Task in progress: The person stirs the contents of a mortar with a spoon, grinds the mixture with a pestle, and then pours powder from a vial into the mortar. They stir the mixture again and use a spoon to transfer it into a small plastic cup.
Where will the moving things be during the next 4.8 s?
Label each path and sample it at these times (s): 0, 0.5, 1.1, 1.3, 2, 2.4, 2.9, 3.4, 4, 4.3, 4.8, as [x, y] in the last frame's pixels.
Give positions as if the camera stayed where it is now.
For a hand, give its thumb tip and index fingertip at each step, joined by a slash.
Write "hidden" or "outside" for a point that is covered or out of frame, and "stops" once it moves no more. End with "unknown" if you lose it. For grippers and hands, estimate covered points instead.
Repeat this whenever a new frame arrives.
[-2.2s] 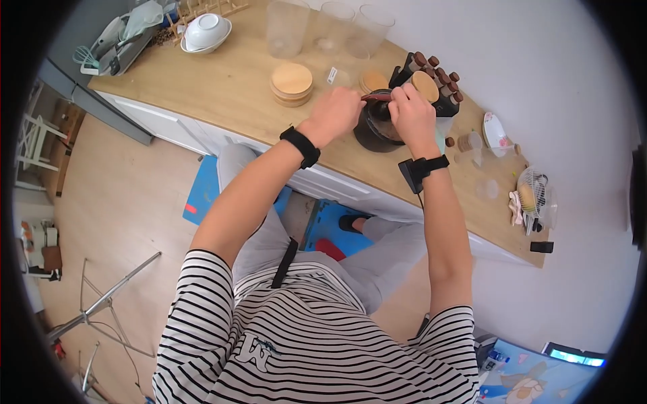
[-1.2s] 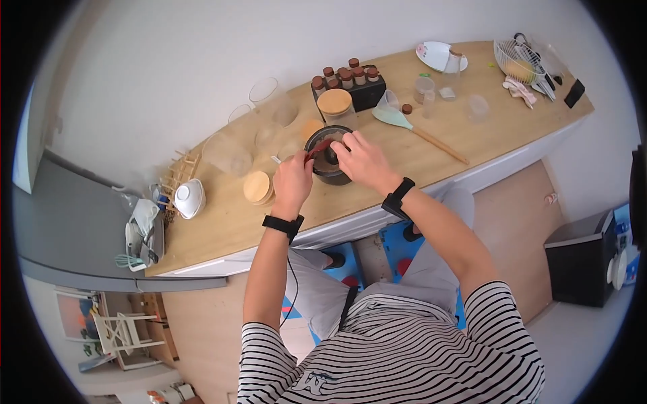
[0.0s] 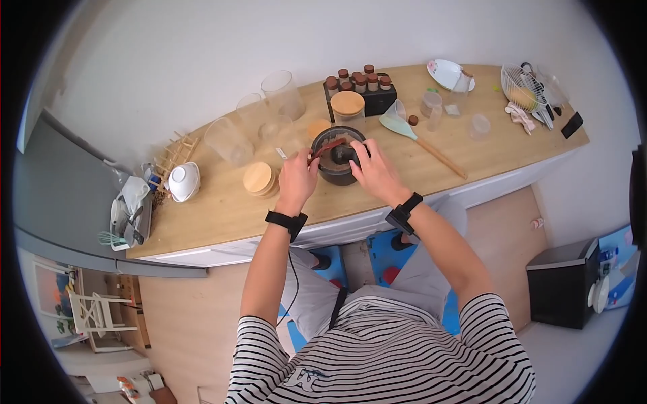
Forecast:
red spoon: [326, 147] [324, 148] [317, 148] [315, 151] [311, 150] [311, 150] [319, 151] [313, 149] [311, 148] [311, 148] [305, 150]
left hand: [316, 159]/[311, 152] [315, 159]/[312, 153] [306, 156]/[305, 154] [305, 159]/[304, 160] [303, 161]/[304, 158] [302, 161]/[302, 157] [309, 161]/[310, 156] [304, 160]/[304, 155] [301, 161]/[302, 155] [301, 159]/[300, 158] [294, 165]/[294, 158]
right hand: [353, 163]/[355, 143] [353, 163]/[353, 142] [347, 150]/[349, 135] [342, 141]/[345, 127] [339, 139]/[347, 132] [328, 136]/[337, 127] [338, 149]/[348, 143] [338, 133]/[348, 127] [343, 132]/[350, 124] [343, 144]/[352, 136] [350, 156]/[356, 141]

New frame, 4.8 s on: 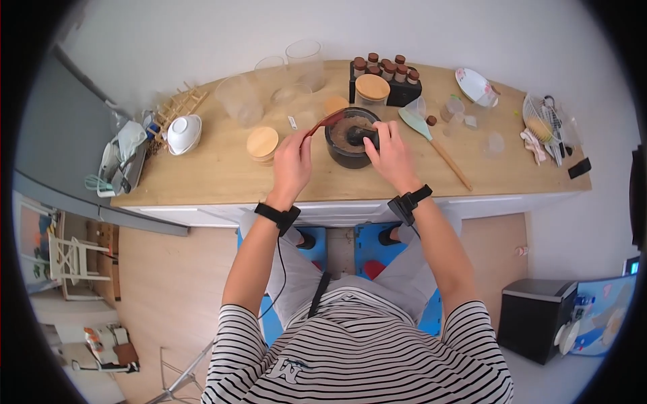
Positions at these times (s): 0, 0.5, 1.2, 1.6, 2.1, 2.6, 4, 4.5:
red spoon: [321, 124] [330, 134] [330, 130] [330, 130] [326, 127] [333, 128] stops
black pestle: [364, 136] [369, 138] [369, 138] [369, 138] [374, 123] [377, 134] [422, 148] [420, 145]
left hand: [307, 137]/[308, 130] [311, 152]/[313, 146] [321, 144]/[320, 134] [322, 142]/[319, 131] [315, 143]/[315, 138] [322, 142]/[322, 139] [325, 145]/[322, 137] [324, 149]/[323, 135]
right hand: [366, 141]/[375, 127] [406, 121]/[409, 116] [386, 74]/[386, 64] [384, 81]/[388, 74] [377, 123]/[387, 124] [380, 147]/[388, 133] [423, 161]/[434, 156] [422, 154]/[433, 146]

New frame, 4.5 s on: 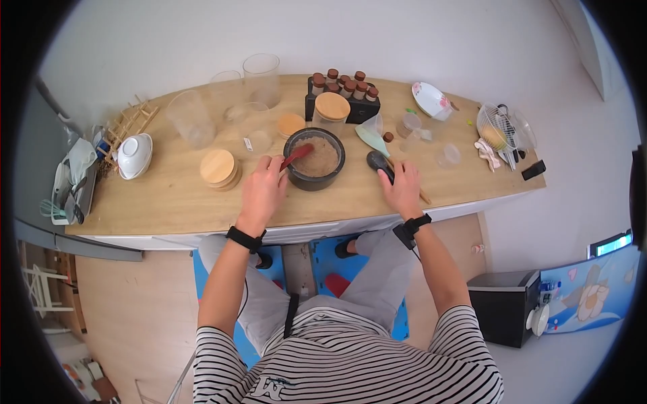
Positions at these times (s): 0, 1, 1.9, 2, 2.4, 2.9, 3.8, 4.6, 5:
small clear glass vial: hidden [348, 89] [349, 159] [347, 152] [334, 183] [332, 190] [330, 192] [324, 193] [311, 189]
brown vial cap: hidden [358, 80] [367, 152] [365, 144] [351, 173] [349, 177] [346, 185] [342, 187] [371, 163]
left hand: [284, 174]/[283, 160] [274, 184]/[262, 156] [341, 173]/[337, 145] [342, 169]/[338, 153] [331, 189]/[325, 176] [326, 197]/[318, 189] [325, 200]/[317, 190] [319, 202]/[312, 194] [314, 198]/[305, 190]
right hand: [382, 173]/[392, 164] [358, 84]/[352, 77] [362, 157]/[355, 145] [365, 146]/[362, 141] [341, 179]/[346, 171] [343, 191]/[340, 175] [340, 194]/[337, 178] [337, 198]/[334, 185] [367, 174]/[367, 159]

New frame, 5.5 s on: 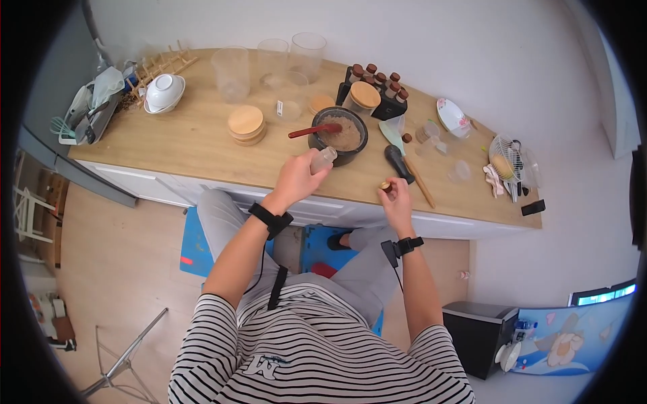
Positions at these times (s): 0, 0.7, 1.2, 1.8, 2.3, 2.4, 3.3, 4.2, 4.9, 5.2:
red spoon: [315, 129] [315, 129] [331, 131] [349, 133] [346, 131] [352, 118] [350, 129] [354, 142] [356, 134] [342, 135]
small clear glass vial: [322, 160] [313, 154] [284, 132] [314, 121] [318, 125] [316, 124] stops
brown vial cap: [386, 187] [379, 173] stops
left hand: [328, 167]/[321, 160] [322, 162]/[313, 157] [298, 135]/[291, 134] [315, 129]/[309, 117] [319, 135]/[313, 124] [318, 133]/[312, 124] stops
right hand: [380, 190]/[388, 178] [378, 177]/[385, 170] [298, 139]/[301, 127] [363, 129]/[367, 128] [364, 132]/[365, 126] [368, 127]/[368, 120] [368, 140]/[364, 132] [366, 147]/[369, 148] [366, 125]/[374, 123] [354, 129]/[360, 130]

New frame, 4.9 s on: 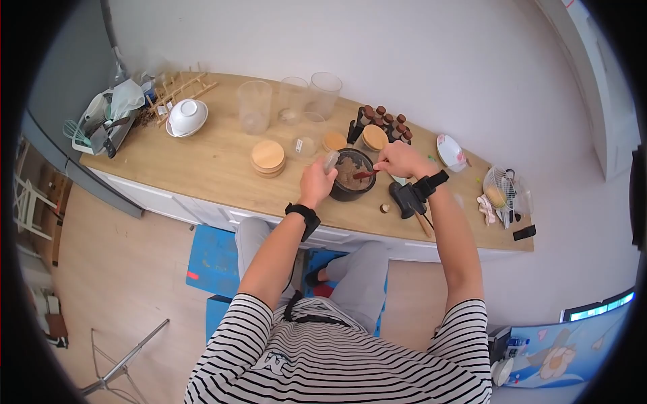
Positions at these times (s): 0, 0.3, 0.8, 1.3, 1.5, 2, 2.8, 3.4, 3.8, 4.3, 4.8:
red spoon: [367, 174] [355, 174] [375, 179] [365, 168] [370, 173] [366, 182] [377, 183] [383, 181] [384, 179] [381, 175] [376, 180]
small clear glass vial: [331, 162] [329, 161] [329, 161] [340, 152] [342, 160] [346, 159] [345, 160] [349, 165] [354, 168] [353, 166] [349, 154]
left hand: [334, 170]/[326, 163] [333, 168]/[328, 160] [334, 167]/[330, 162] [341, 160]/[331, 150] [337, 166]/[334, 154] [339, 161]/[340, 153] [338, 167]/[342, 154] [340, 173]/[344, 161] [344, 174]/[349, 162] [347, 174]/[344, 165] [351, 163]/[341, 155]
right hand: [377, 169]/[383, 167] [366, 171]/[371, 172] [388, 171]/[392, 168] [376, 172]/[378, 173] [381, 177]/[383, 179] [376, 185]/[377, 184] [385, 191]/[384, 189] [392, 189]/[391, 187] stops

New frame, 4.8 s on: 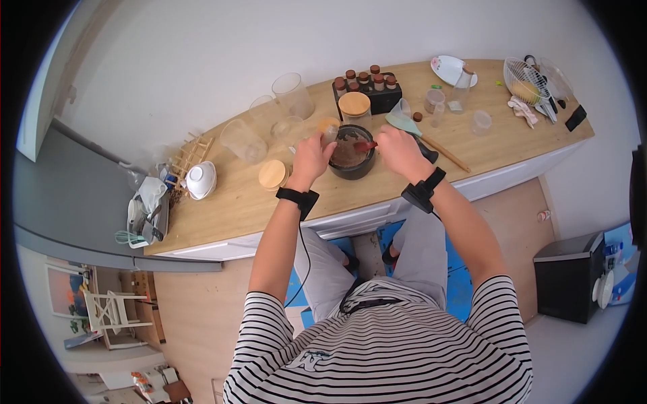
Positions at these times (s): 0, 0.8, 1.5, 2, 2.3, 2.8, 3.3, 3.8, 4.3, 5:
small clear glass vial: [329, 136] [329, 139] [335, 148] [340, 147] [339, 148] [339, 148] [336, 149] [338, 146] [334, 141] [325, 141]
left hand: [334, 143]/[323, 142] [332, 149]/[322, 141] [332, 158]/[326, 147] [336, 158]/[330, 146] [336, 157]/[330, 146] [335, 157]/[331, 145] [333, 156]/[328, 149] [335, 155]/[330, 144] [334, 151]/[324, 140] [328, 151]/[321, 137]
right hand: [383, 148]/[382, 144] [375, 144]/[376, 140] [383, 149]/[387, 145] [380, 145]/[382, 142] [369, 156]/[367, 151] [379, 151]/[377, 147] [373, 150]/[374, 147] [383, 147]/[379, 140] [377, 145]/[381, 142] [366, 144]/[371, 142]

